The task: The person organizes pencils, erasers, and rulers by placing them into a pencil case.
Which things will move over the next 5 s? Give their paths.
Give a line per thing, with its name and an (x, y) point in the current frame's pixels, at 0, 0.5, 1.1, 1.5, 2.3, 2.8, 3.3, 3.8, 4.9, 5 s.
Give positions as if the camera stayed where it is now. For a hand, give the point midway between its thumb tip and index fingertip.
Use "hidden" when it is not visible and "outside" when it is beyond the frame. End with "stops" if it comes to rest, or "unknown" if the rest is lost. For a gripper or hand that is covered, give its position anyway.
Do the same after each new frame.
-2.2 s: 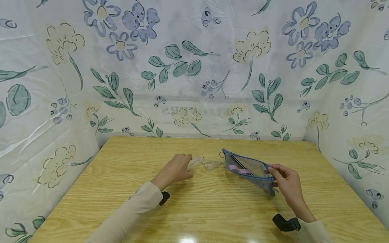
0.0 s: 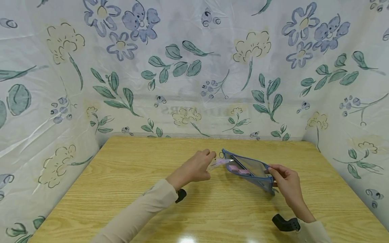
pinkish clear plastic ruler: (221, 163) (229, 163) (235, 165) (240, 167) (243, 170) (242, 171) (242, 173) (242, 173) hidden hidden
left hand: (201, 163) (209, 165) (217, 167) (221, 167) (227, 169) (227, 171) (227, 174) stops

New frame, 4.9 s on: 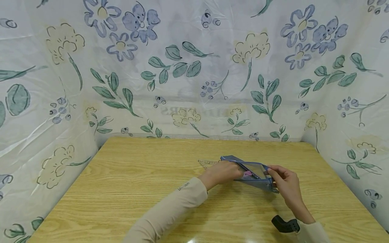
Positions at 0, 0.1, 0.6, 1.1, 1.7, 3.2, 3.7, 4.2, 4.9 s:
left hand: (227, 175) (227, 176) (230, 176) (232, 171) (221, 162) (201, 159) (199, 161) (201, 163) (201, 165)

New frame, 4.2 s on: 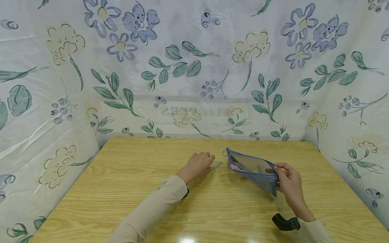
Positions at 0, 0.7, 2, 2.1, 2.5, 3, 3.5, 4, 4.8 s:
blue mesh zipper pencil case: (253, 170) (253, 171) (252, 171) (252, 171) (252, 171) (249, 171) (246, 172) stops
clear triangle ruler: (216, 165) (216, 165) (214, 166) (214, 166) (213, 166) (211, 165) (207, 165) (202, 164) (199, 161)
left hand: (202, 163) (201, 164) (199, 169) (199, 169) (198, 169) (197, 167) (192, 166) (188, 165) (187, 161)
right hand: (262, 165) (262, 165) (262, 166) (262, 166) (261, 166) (259, 165) (255, 165) (252, 164) (252, 164)

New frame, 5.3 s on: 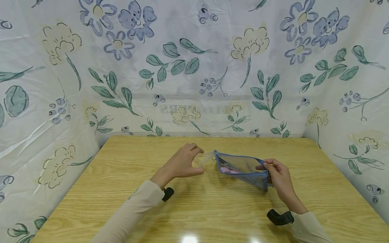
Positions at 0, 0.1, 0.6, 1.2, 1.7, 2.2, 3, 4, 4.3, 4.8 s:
clear triangle ruler: (205, 159) (207, 159) (217, 164) (226, 165) (232, 166) (236, 167) (238, 170) (240, 173) (241, 174) hidden
left hand: (193, 159) (195, 160) (204, 164) (215, 165) (220, 166) (223, 168) (225, 172) (222, 180) (222, 180) (226, 174)

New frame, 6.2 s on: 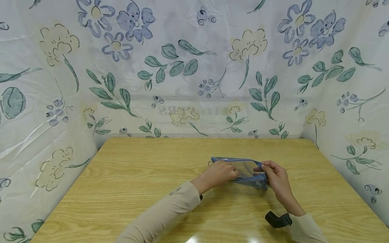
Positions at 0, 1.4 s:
blue mesh zipper pencil case: (245, 172) (230, 170)
left hand: (225, 173) (183, 167)
right hand: (250, 164) (238, 161)

